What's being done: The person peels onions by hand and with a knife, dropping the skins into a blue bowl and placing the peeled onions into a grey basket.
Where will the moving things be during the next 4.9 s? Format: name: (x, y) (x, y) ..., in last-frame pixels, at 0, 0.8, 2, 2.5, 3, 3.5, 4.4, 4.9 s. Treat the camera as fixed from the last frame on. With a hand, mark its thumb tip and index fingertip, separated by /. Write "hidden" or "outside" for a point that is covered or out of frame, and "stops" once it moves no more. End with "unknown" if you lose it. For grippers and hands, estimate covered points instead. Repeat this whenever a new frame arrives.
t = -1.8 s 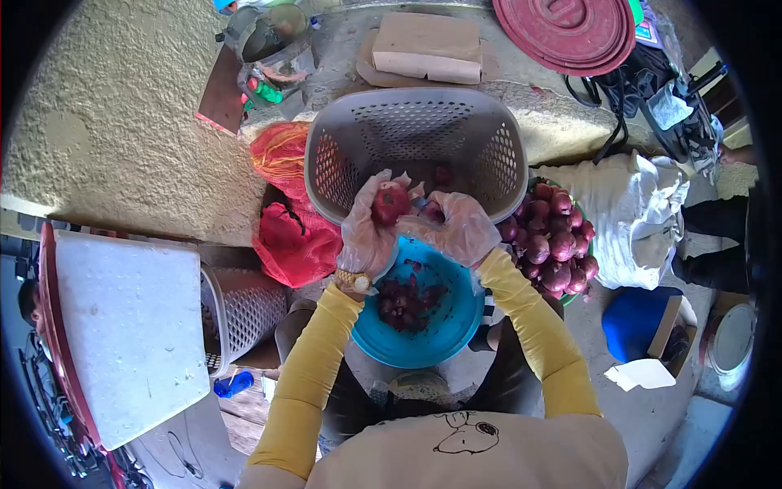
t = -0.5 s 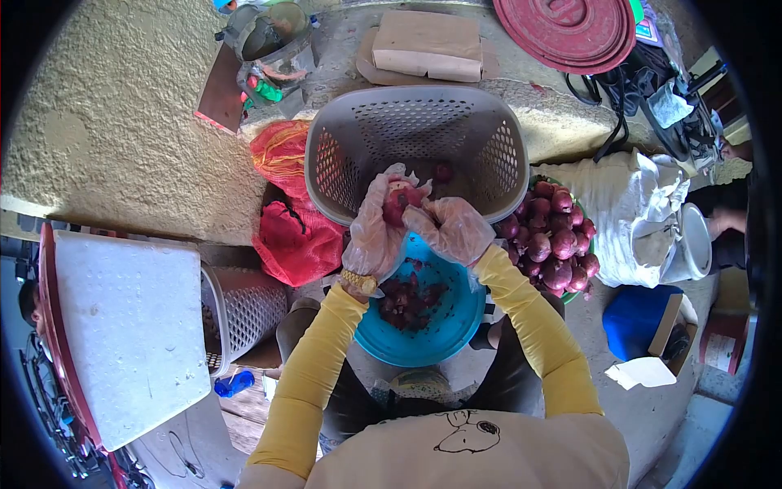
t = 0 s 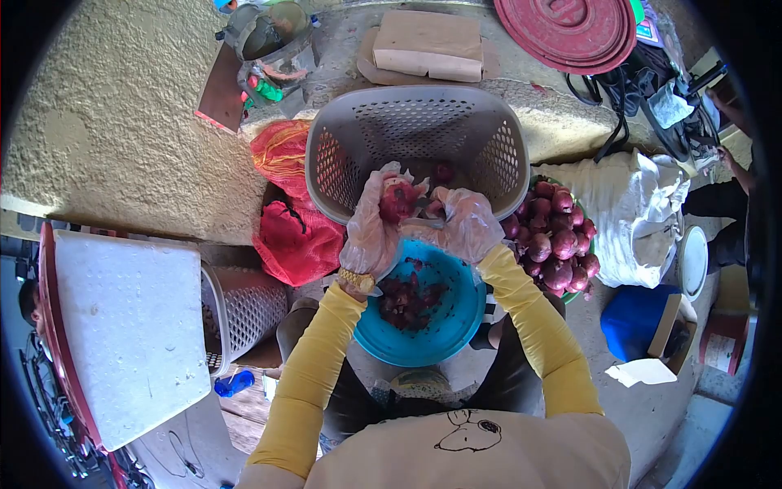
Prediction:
red onion: (397, 202) (384, 193) (376, 197) (366, 203) (361, 206) (363, 206) (387, 205) (391, 206)
small knife with red-tipped handle: (426, 205) (427, 259) (422, 258) (415, 258) (421, 256) (427, 255) (420, 206) (418, 205)
left hand: (370, 176)/(397, 168) (359, 175)/(380, 167) (351, 177)/(376, 167) (344, 176)/(367, 171) (337, 183)/(361, 174) (342, 182)/(365, 175) (369, 184)/(390, 176) (372, 188)/(391, 178)
right hand: (407, 234)/(423, 196) (412, 299)/(430, 266) (411, 299)/(430, 262) (407, 286)/(424, 261) (417, 270)/(429, 264) (412, 266)/(438, 253) (396, 240)/(416, 208) (396, 237)/(414, 202)

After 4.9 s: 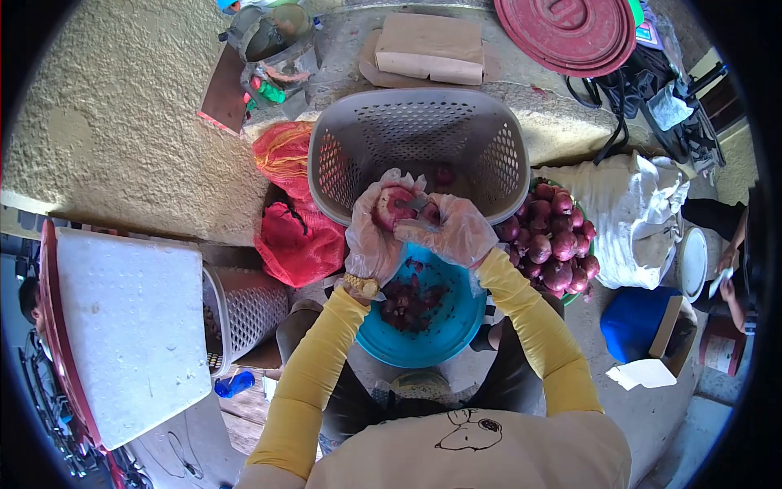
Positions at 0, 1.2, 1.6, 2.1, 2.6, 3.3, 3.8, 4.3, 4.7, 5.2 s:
red onion: (395, 207) (396, 206) (396, 207) (393, 205) (395, 206) (398, 205) (398, 203) (410, 201) (384, 191) (375, 202)
small knife with red-tipped handle: (422, 205) (420, 209) (423, 209) (422, 209) (420, 209) (426, 220) (425, 207) (434, 219) (416, 272) (407, 270)
left hand: (376, 189)/(395, 179) (374, 183)/(396, 178) (375, 183)/(394, 177) (369, 181)/(389, 180) (372, 182)/(392, 180) (374, 179)/(395, 175) (367, 179)/(395, 172) (390, 187)/(407, 170) (357, 171)/(382, 161) (341, 169)/(381, 171)
right hand: (399, 237)/(417, 203) (403, 229)/(409, 198) (405, 223)/(411, 206) (403, 229)/(413, 213) (402, 228)/(410, 207) (406, 233)/(419, 228) (406, 235)/(424, 207) (413, 234)/(421, 219) (397, 298)/(418, 273) (397, 304)/(411, 269)

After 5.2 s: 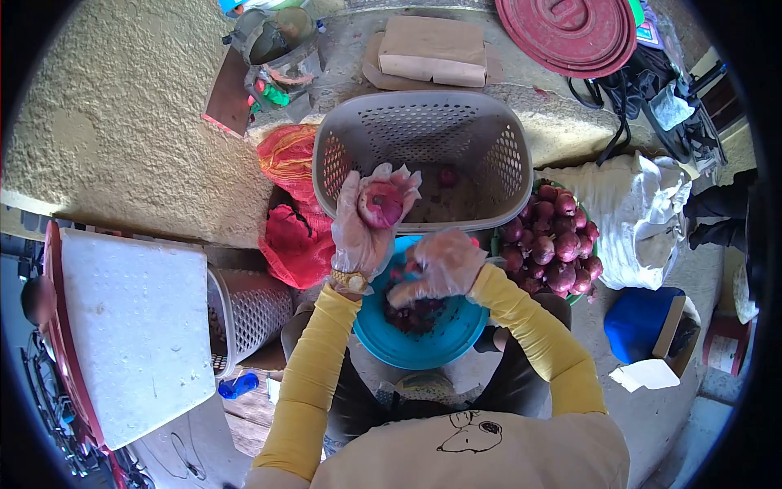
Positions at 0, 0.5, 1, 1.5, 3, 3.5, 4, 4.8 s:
red onion: (380, 204) (396, 206) (395, 205) (397, 204) (386, 193) (377, 194) (376, 195) (403, 211)
small knife with red-tipped handle: (412, 271) (423, 229) (421, 220) (422, 217) (418, 274) (422, 278) (426, 281) (433, 207)
left hand: (346, 172)/(386, 173) (359, 180)/(394, 179) (360, 180)/(397, 178) (361, 182)/(396, 178) (363, 181)/(380, 160) (353, 181)/(373, 160) (353, 183)/(372, 160) (382, 186)/(410, 179)
right hand: (402, 305)/(415, 270) (395, 244)/(421, 226) (400, 231)/(421, 223) (401, 229)/(421, 224) (404, 294)/(414, 268) (403, 282)/(424, 277) (418, 309)/(434, 279) (406, 243)/(432, 218)

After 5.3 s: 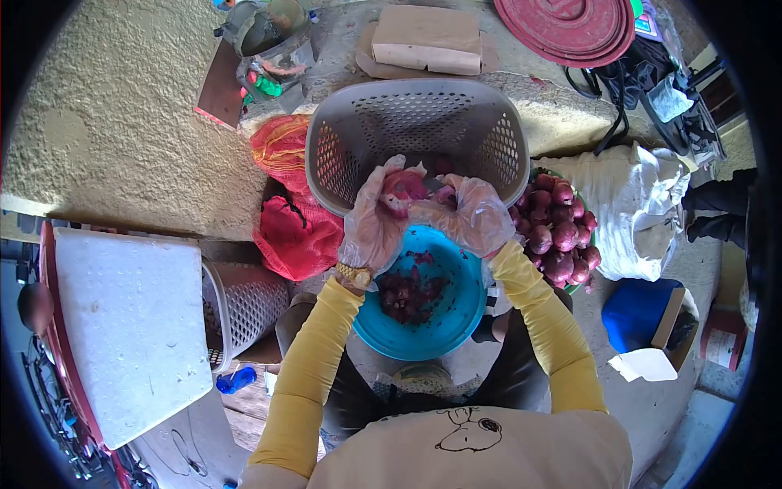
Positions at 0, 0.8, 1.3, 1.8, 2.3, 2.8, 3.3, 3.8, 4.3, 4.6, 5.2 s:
red onion: (402, 192) (406, 191) (408, 191) (405, 193) (398, 195) (412, 201) (410, 201) (406, 213) (388, 199) stops
small knife with red-tipped handle: (435, 188) (429, 198) (432, 200) (418, 225) (426, 215) (434, 212) (433, 217) (426, 241) (416, 274) stops
left hand: (377, 175)/(401, 161) (381, 175)/(404, 161) (383, 174)/(405, 161) (379, 171)/(402, 159) (371, 171)/(398, 162) (392, 179)/(416, 173) (392, 178)/(415, 174) (387, 187)/(409, 183) (367, 177)/(391, 176) stops
right hand: (414, 215)/(442, 194) (408, 223)/(424, 199) (412, 213)/(419, 206) (407, 247)/(424, 230) (405, 258)/(430, 221) (410, 242)/(434, 203) (412, 235)/(425, 206) (407, 250)/(433, 233) (404, 296)/(427, 275) (405, 306)/(428, 278) (414, 314)/(426, 278)

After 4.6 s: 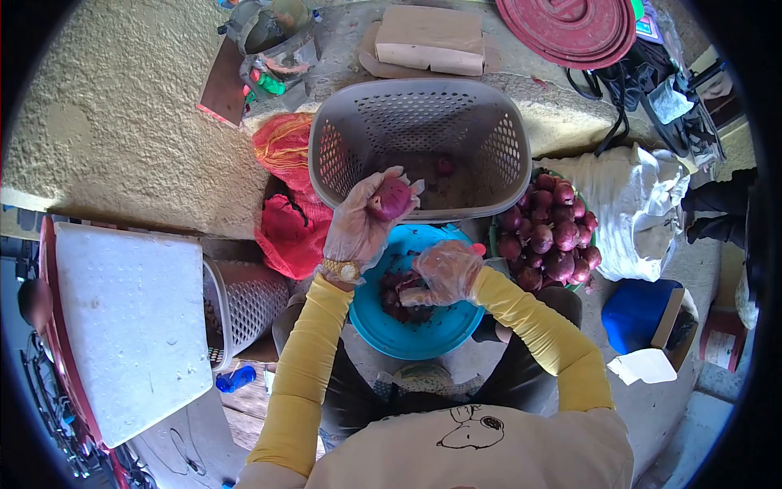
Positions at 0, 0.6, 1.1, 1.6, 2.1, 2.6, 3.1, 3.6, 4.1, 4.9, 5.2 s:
red onion: (390, 198) (387, 198) (396, 198) (408, 202) stops
small knife with red-tipped handle: (418, 275) (419, 275) (430, 205) (429, 204) (431, 204) (431, 203) (431, 204) (435, 209) stops
left hand: (372, 175)/(394, 171) (368, 174)/(393, 171) (377, 175)/(399, 170) (386, 177)/(412, 173) (384, 177)/(408, 170) (384, 175)/(407, 169) (387, 175)/(411, 172) (385, 176)/(410, 173) (384, 173)/(412, 170) (387, 173)/(417, 176) (385, 174)/(414, 177)
right hand: (407, 304)/(430, 276) (417, 312)/(428, 276) (406, 238)/(430, 212) (409, 233)/(425, 201) (410, 222)/(430, 214) (410, 223)/(432, 213) (411, 218)/(426, 216) (411, 226)/(423, 216) (412, 237)/(430, 193) (415, 229)/(437, 201) (415, 229)/(436, 208)

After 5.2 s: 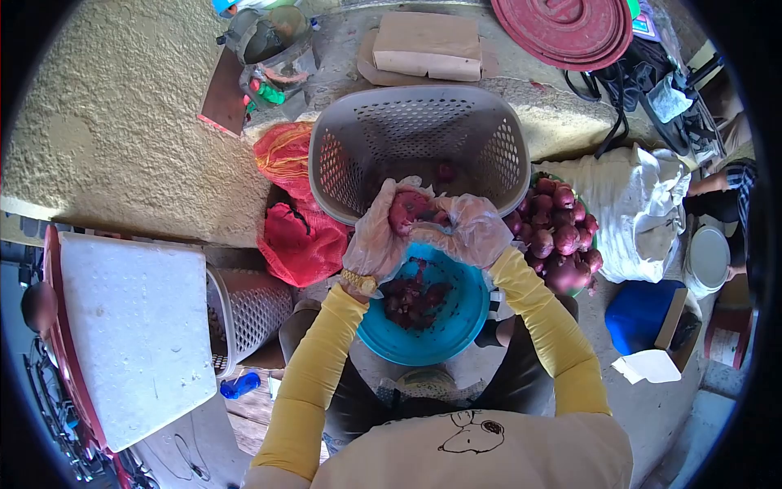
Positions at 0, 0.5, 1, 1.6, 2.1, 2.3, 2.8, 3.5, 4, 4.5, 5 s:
red onion: (408, 211) (408, 212) (403, 213) (409, 211) (395, 201) (393, 201) (392, 201) (412, 213) stops
small knife with red-tipped handle: (434, 220) (435, 223) (437, 230) (437, 222) (424, 266) (424, 263) (424, 262) (439, 229) stops
left hand: (383, 183)/(413, 186) (383, 184)/(412, 184) (375, 180)/(408, 185) (385, 186)/(413, 184) (370, 178)/(397, 175) (366, 176)/(398, 176) (360, 174)/(396, 176) (393, 186)/(419, 187) (406, 192)/(421, 189) (402, 190)/(422, 191) (408, 196)/(423, 189)
right hand: (413, 238)/(434, 216) (413, 239)/(434, 223) (409, 247)/(427, 213) (413, 230)/(429, 213) (410, 289)/(432, 264) (407, 284)/(433, 262) (408, 286)/(432, 260) (410, 247)/(443, 214) (411, 246)/(445, 212) (412, 246)/(445, 214) (410, 244)/(442, 219)

